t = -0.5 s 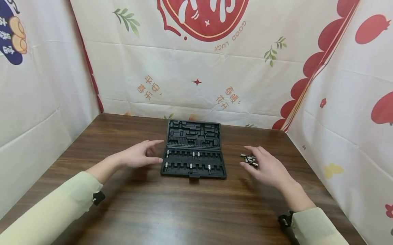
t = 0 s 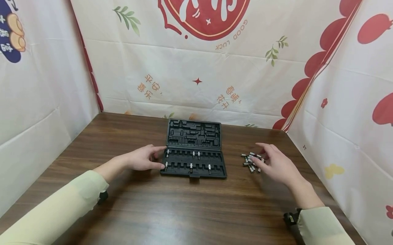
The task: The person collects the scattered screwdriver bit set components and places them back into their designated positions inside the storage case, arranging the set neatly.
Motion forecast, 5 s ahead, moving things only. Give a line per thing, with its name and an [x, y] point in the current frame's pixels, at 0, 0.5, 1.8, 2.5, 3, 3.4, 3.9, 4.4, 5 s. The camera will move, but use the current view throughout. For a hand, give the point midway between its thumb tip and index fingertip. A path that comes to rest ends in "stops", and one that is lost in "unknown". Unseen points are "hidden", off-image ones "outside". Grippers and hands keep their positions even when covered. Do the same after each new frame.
silver screwdriver bit socket: [259, 169] [259, 169] [259, 169] [259, 170] [261, 173] [257, 166] [250, 159] [242, 155] [229, 147]
right hand: [260, 152] [271, 149] [274, 159] [267, 172] [267, 173] [263, 166] [256, 158] [248, 154] [235, 147]

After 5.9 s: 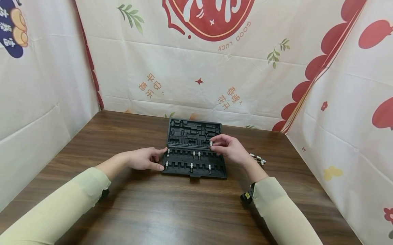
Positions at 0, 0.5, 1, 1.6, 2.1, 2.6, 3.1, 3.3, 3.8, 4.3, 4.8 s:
silver screwdriver bit socket: [211, 144] [204, 141] [193, 139] [184, 140] [178, 146] [175, 150] [174, 152] stops
right hand: [218, 144] [210, 141] [199, 138] [189, 140] [184, 147] [181, 150] [180, 151] [180, 149] stops

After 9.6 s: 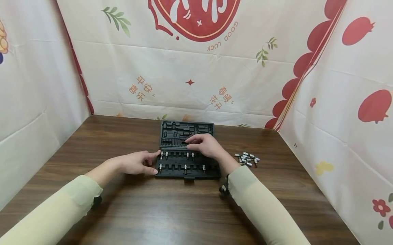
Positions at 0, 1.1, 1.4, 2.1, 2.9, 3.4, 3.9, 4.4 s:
silver screwdriver bit socket: [256, 161] [256, 161] [256, 161] [256, 160] [260, 160] [264, 162] [266, 156] [256, 148]
right hand: [193, 144] [250, 149] [259, 155] [264, 159] [267, 161] [270, 163] [272, 156] [262, 148]

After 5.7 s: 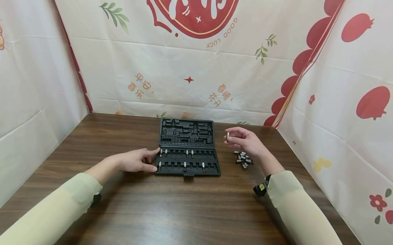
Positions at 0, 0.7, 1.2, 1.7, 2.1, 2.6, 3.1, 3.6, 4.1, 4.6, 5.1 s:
silver screwdriver bit socket: [228, 136] [209, 135] [193, 136] [181, 140] [173, 146] [171, 149] [171, 150] stops
right hand: [233, 135] [216, 135] [200, 137] [187, 141] [179, 147] [177, 149] [177, 151] [178, 146] stops

